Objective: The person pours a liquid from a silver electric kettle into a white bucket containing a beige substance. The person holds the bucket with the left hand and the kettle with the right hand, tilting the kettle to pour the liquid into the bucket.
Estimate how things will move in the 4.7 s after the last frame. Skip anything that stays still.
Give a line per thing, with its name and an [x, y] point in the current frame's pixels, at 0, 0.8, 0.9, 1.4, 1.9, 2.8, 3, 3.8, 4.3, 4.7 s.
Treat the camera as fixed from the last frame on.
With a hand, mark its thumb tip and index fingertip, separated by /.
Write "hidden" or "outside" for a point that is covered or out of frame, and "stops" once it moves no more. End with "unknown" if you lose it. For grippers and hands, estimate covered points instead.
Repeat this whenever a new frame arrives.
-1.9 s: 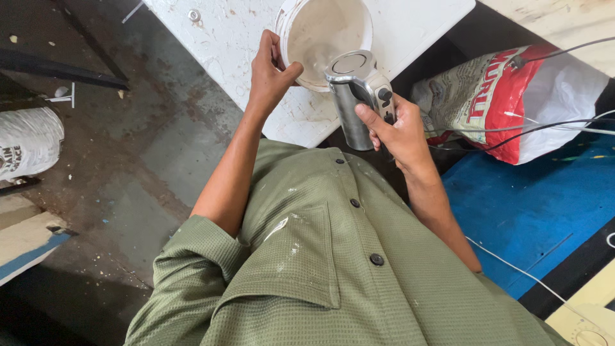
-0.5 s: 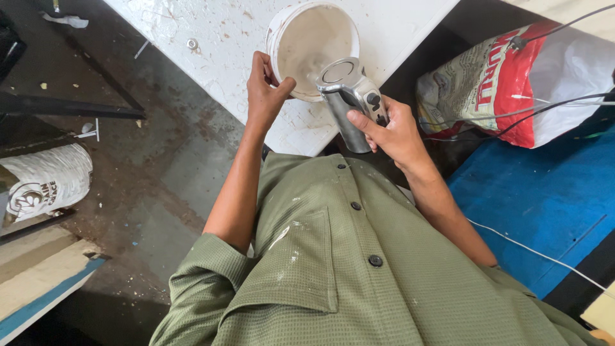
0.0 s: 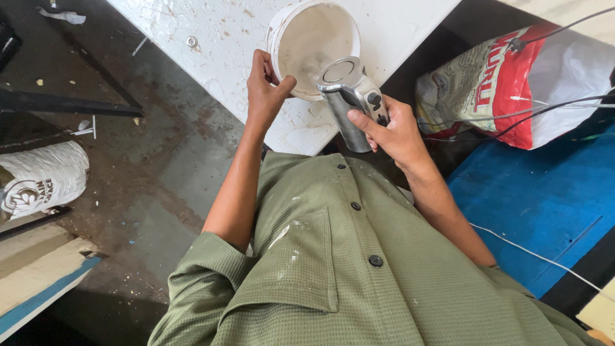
white plastic bucket: [313, 48] [315, 48] [313, 48] [312, 47] [311, 46] [296, 39] [292, 37] [297, 34] [303, 36] [303, 41]
silver electric kettle: [351, 102] [357, 93] [356, 92] [358, 92] [354, 97] [345, 92] [344, 88] [356, 88] [354, 93] [352, 99]
left hand: [290, 76]/[274, 67] [291, 76]/[274, 68] [290, 77]/[274, 69] [289, 76]/[273, 67] [290, 75]/[273, 66] [276, 70]/[260, 61] [273, 70]/[255, 60] [275, 65]/[258, 59] [280, 69]/[263, 62] [283, 72]/[265, 64]
right hand: [350, 115]/[356, 115] [355, 107]/[368, 107] [354, 105]/[367, 103] [355, 104]/[367, 101] [352, 110]/[362, 109] [352, 108]/[356, 107] [352, 105]/[356, 104] [380, 121]/[362, 99] [385, 109]/[367, 103] [360, 110]/[365, 111]

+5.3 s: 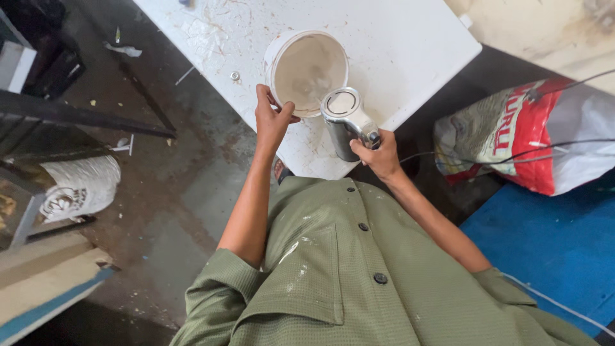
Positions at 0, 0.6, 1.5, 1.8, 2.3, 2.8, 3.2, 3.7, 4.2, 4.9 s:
left hand: [291, 103]/[273, 97] [292, 104]/[277, 102] [299, 105]/[282, 104] stops

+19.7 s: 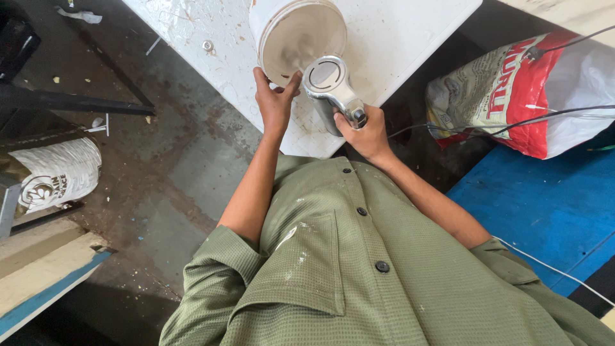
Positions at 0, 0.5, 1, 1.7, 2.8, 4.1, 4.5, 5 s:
right hand: [337, 117]/[337, 113] [337, 117]/[337, 114] [339, 116]/[339, 114] [342, 117]/[344, 113] [347, 114]/[352, 119] stops

